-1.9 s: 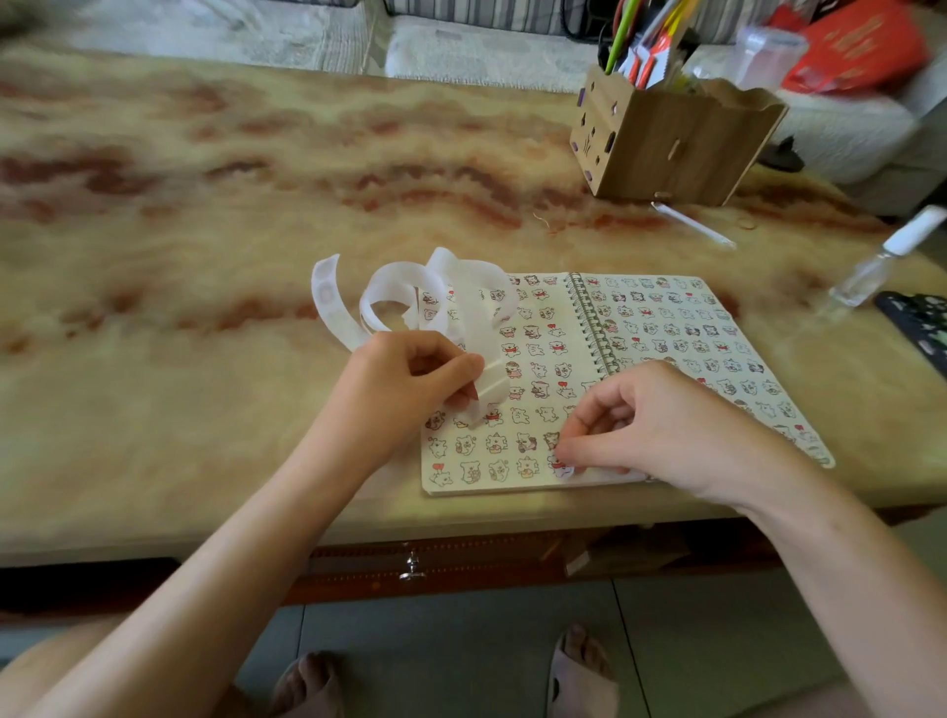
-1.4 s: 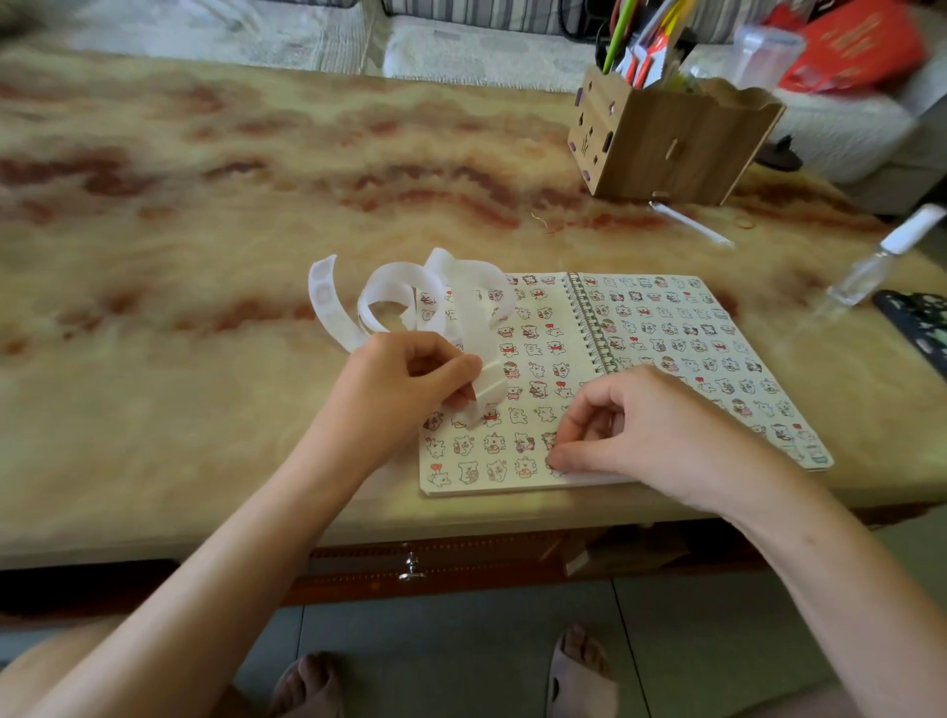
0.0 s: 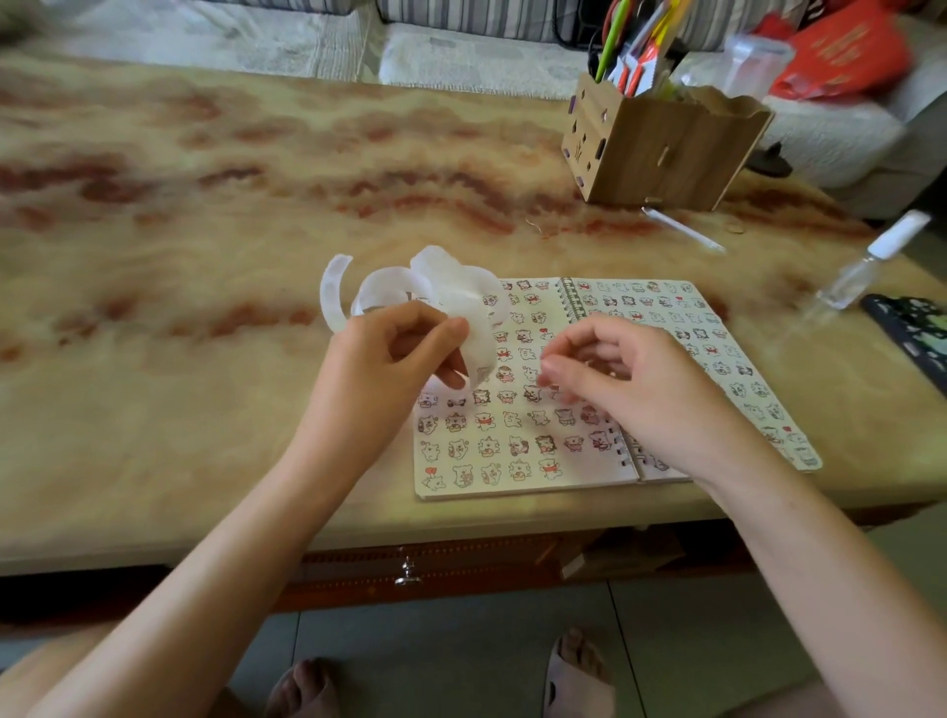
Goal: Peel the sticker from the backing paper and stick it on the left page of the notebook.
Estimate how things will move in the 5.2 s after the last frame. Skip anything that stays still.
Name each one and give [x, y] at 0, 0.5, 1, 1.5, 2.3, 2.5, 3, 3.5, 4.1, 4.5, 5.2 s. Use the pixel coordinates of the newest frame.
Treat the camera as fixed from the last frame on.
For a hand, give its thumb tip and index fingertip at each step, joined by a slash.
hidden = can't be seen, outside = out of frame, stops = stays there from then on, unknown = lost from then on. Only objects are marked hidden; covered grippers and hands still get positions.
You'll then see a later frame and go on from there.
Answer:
white sticker backing strip: [436, 292] [454, 286] [455, 290] [452, 289] [449, 310] [450, 310] [448, 311] [449, 311] [449, 311] [449, 311] [460, 288]
small round cartoon sticker: hidden [496, 353] [498, 348] [502, 354] [566, 411] [578, 450] [581, 466] stops
left hand: [461, 321]/[466, 348] [459, 295]/[485, 341] [486, 333]/[494, 354] [497, 344]/[504, 361] [480, 362]/[484, 389] [479, 362]/[484, 389] [479, 365]/[484, 393] [478, 366]/[484, 393] [480, 369]/[486, 396] [480, 368]/[486, 395] [482, 317]/[493, 338]
right hand: [538, 361]/[535, 358] [491, 358]/[514, 329] [506, 346]/[503, 330] [505, 355]/[507, 344] [564, 410]/[566, 405] [564, 444]/[574, 444] [563, 460]/[574, 462] [561, 459]/[573, 462] [567, 454]/[587, 433] [572, 451]/[588, 434] [514, 362]/[526, 332]

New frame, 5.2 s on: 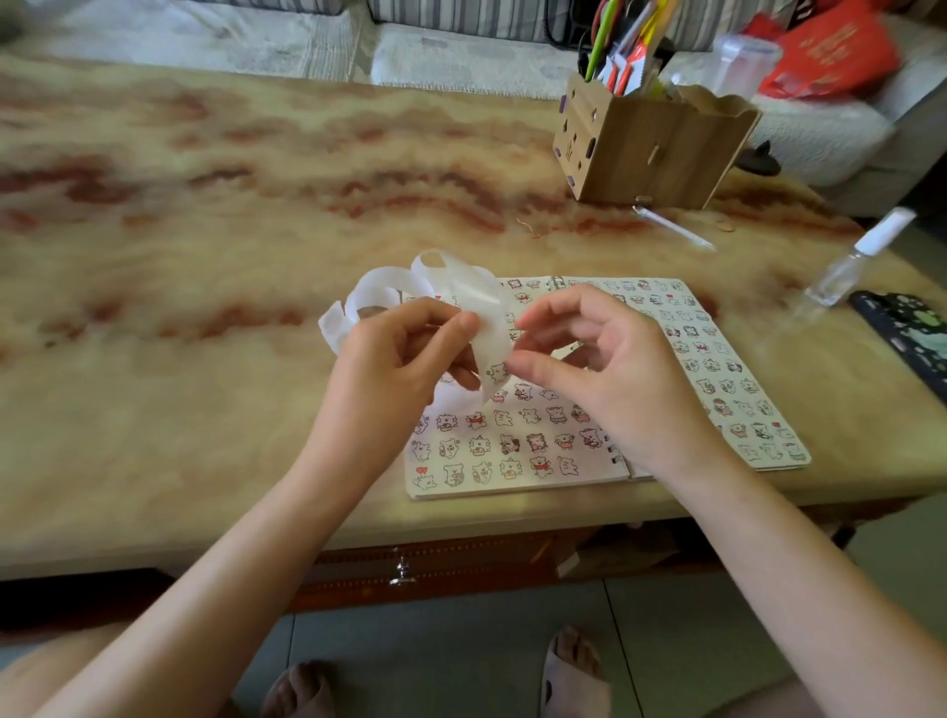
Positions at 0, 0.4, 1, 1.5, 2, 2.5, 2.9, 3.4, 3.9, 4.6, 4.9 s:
white sticker backing strip: [448, 287] [442, 292] [436, 293] [436, 293] [436, 292] [437, 291] [435, 301] [436, 312] stops
small round cartoon sticker: [497, 372] [493, 362] [497, 358] [499, 357] [499, 358] [501, 363] [506, 358] [600, 448] [597, 460] stops
left hand: [471, 315]/[482, 337] [479, 322]/[492, 354] [491, 340]/[500, 358] [493, 337]/[501, 358] [489, 337]/[501, 358] [493, 341]/[505, 360] [485, 345]/[493, 374] [479, 368]/[485, 392] stops
right hand: [503, 360]/[514, 330] [505, 353]/[506, 339] [507, 357]/[506, 349] [504, 356]/[502, 345] [503, 357]/[505, 349] [502, 361]/[506, 355] [507, 360]/[515, 363] [589, 444]/[595, 444] [583, 449]/[592, 452] [577, 446]/[590, 455] [575, 458]/[596, 442]

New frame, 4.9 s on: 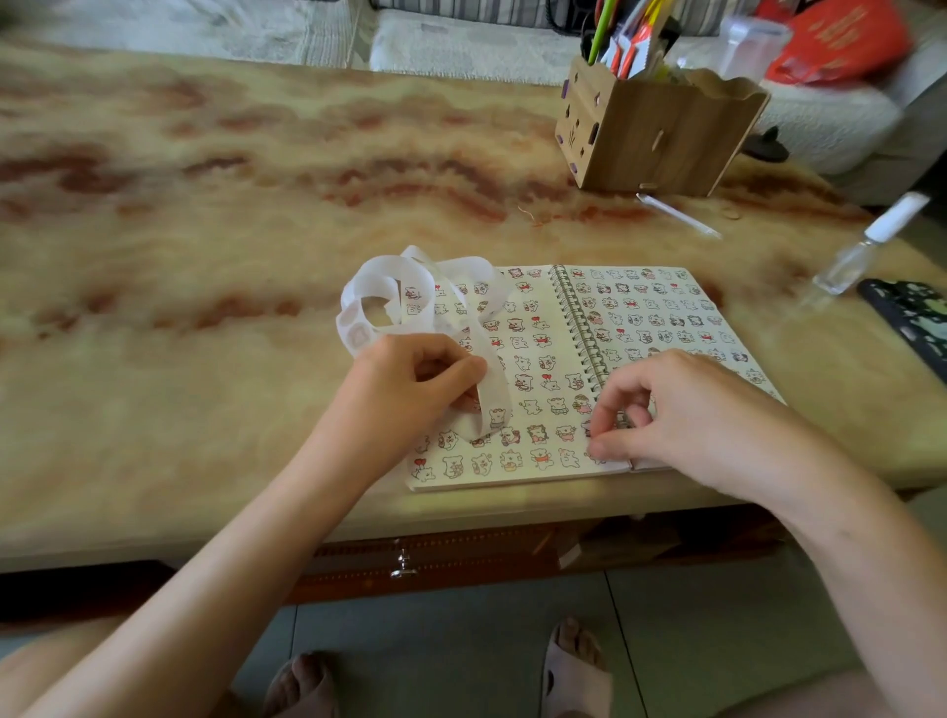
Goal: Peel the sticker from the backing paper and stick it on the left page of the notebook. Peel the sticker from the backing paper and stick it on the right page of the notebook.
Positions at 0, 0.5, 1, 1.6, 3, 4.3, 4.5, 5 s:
white sticker backing strip: [435, 303] [434, 302] [431, 301] [428, 276] [396, 280] [502, 256] [506, 254] [525, 239]
small round cartoon sticker: hidden hidden hidden hidden hidden [532, 343] [542, 340] [567, 329]
left hand: [481, 358]/[488, 385] [481, 359]/[487, 386] [475, 357]/[481, 383] [433, 300]/[450, 331] [377, 306]/[382, 314] [521, 290]/[529, 305] [531, 284]/[539, 299] [559, 278]/[569, 293]
right hand: [576, 450]/[598, 434] [587, 445]/[598, 410] [577, 445]/[599, 408] [449, 356]/[458, 348] [512, 366]/[507, 365] [787, 415]/[832, 434] [762, 361]/[789, 347] [708, 343]/[695, 344]

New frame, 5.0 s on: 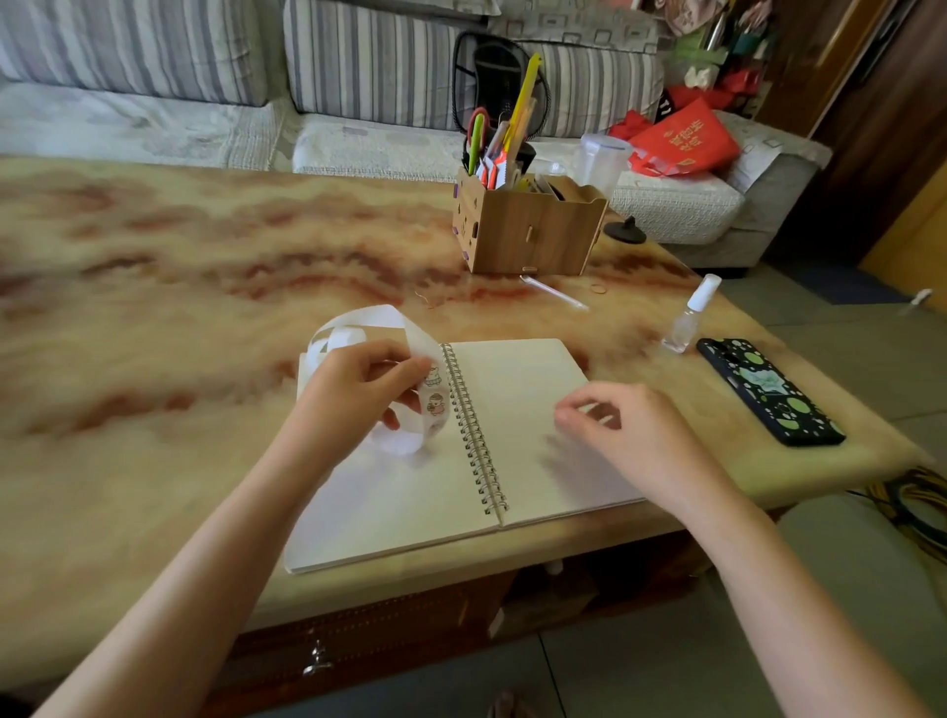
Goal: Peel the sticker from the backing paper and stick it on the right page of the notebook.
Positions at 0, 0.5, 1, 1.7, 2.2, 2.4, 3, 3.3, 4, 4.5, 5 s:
white sticker backing strip: [392, 332] [408, 322] [396, 326] [388, 327] [389, 329] [388, 329] [370, 333] stops
small round cartoon sticker: hidden [445, 367] [440, 367] [435, 371] [435, 379] [434, 381] [470, 333] [466, 337] [464, 348] stops
left hand: [425, 361]/[434, 374] [441, 346]/[449, 361] [436, 345]/[446, 360] [422, 345]/[438, 365] [423, 352]/[438, 365] [425, 352]/[437, 365] [410, 360]/[422, 378] [412, 365]/[419, 385] stops
right hand: [555, 407]/[550, 407] [450, 359]/[461, 342] [449, 358]/[442, 352] [443, 366]/[440, 358] [436, 372]/[439, 366] [437, 370]/[438, 372] [476, 333]/[478, 333] [468, 336]/[470, 334] [464, 346]/[466, 344] [463, 350]/[466, 345] [464, 340]/[473, 335]

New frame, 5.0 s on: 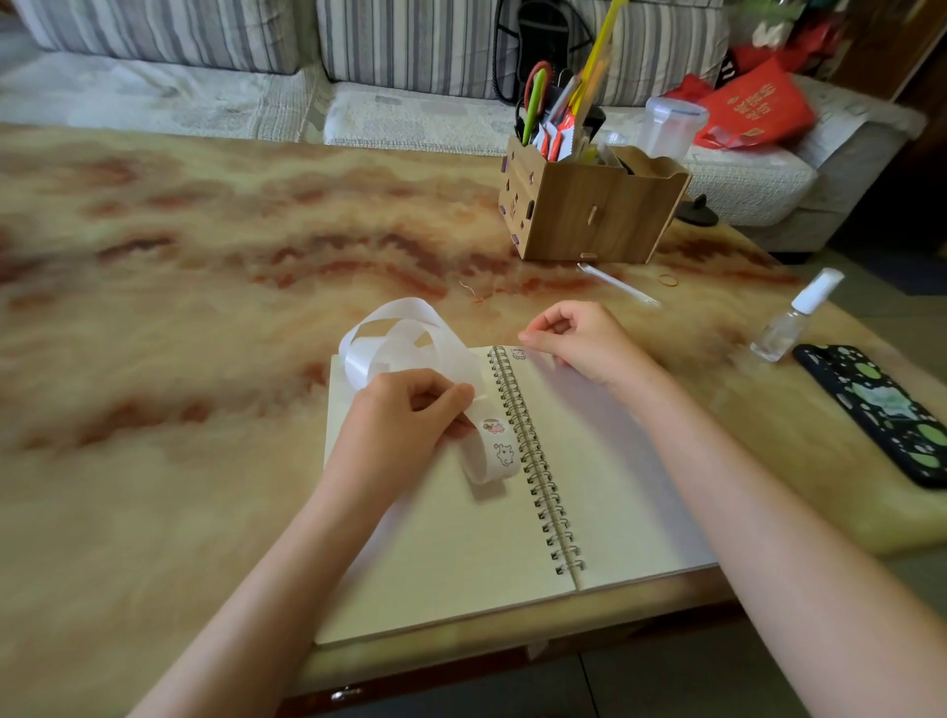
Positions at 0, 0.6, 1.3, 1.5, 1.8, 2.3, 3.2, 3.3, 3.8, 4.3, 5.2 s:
white sticker backing strip: [417, 345] [418, 345] [412, 325] [407, 325] [406, 332] [408, 333] [410, 339] [411, 343] stops
small round cartoon sticker: [493, 425] [493, 425] [472, 401] [473, 377] [479, 372] [480, 378] [534, 337] [545, 348] [540, 348] stops
small round cartoon sticker: [505, 454] [503, 454] [488, 431] [486, 409] [487, 403] [491, 405] [489, 419] [492, 425] [491, 430] stops
left hand: [467, 380]/[472, 410] [466, 382]/[473, 408] [435, 342]/[445, 370] [447, 334]/[465, 376] [469, 361]/[473, 373] [468, 355]/[482, 376] [456, 370]/[469, 395] [460, 375]/[473, 402] [462, 382]/[473, 410] stops
right hand: [518, 341]/[529, 335] [519, 345]/[524, 339] [474, 393]/[482, 370] [478, 372]/[486, 358] [481, 364]/[481, 357] [477, 366]/[480, 366] [540, 338]/[539, 337] [550, 346]/[549, 349] [542, 342]/[543, 347] [541, 348]/[538, 354] [552, 344]/[551, 337]

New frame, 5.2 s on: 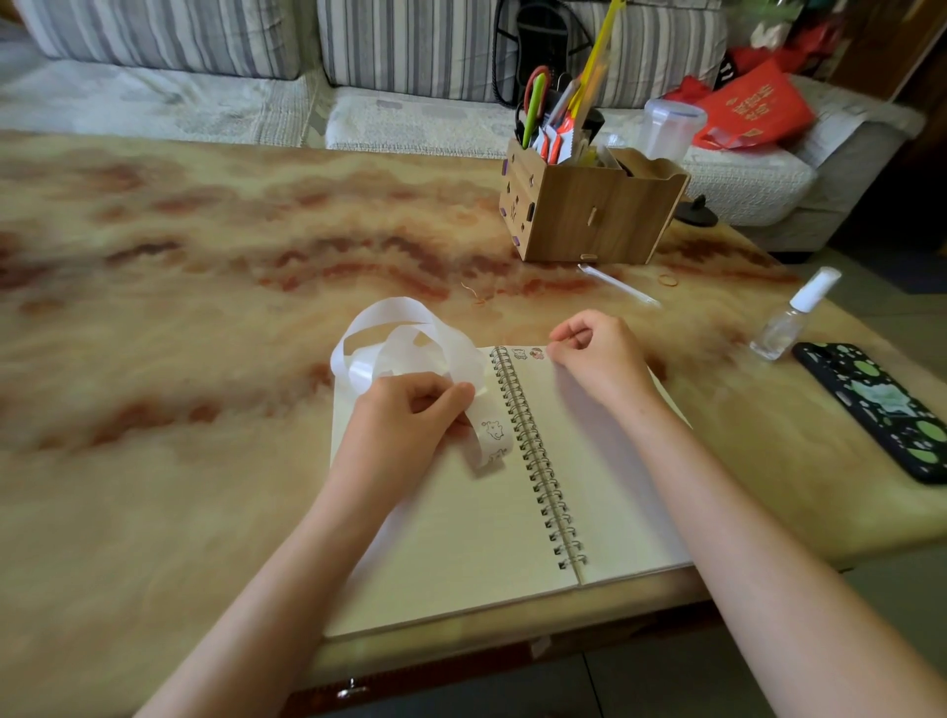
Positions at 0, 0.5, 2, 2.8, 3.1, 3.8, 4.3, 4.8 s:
white sticker backing strip: [416, 348] [415, 348] [405, 327] [408, 329] [411, 329] [410, 339] [410, 348] [411, 348]
small round cartoon sticker: [493, 431] [493, 430] [472, 371] [476, 367] [474, 373] [562, 330] [558, 344] [557, 350]
left hand: [466, 381]/[478, 413] [466, 381]/[476, 415] [437, 319]/[462, 364] [461, 347]/[474, 366] [452, 350]/[468, 372] [447, 364]/[463, 391] [458, 377]/[470, 402] [457, 377]/[471, 404]
right hand: [553, 344]/[552, 337] [550, 342]/[548, 338] [472, 363]/[485, 347] [475, 363]/[473, 359] [473, 371]/[477, 367] [562, 327]/[564, 326] [560, 338]/[560, 337] [557, 344]/[557, 342]

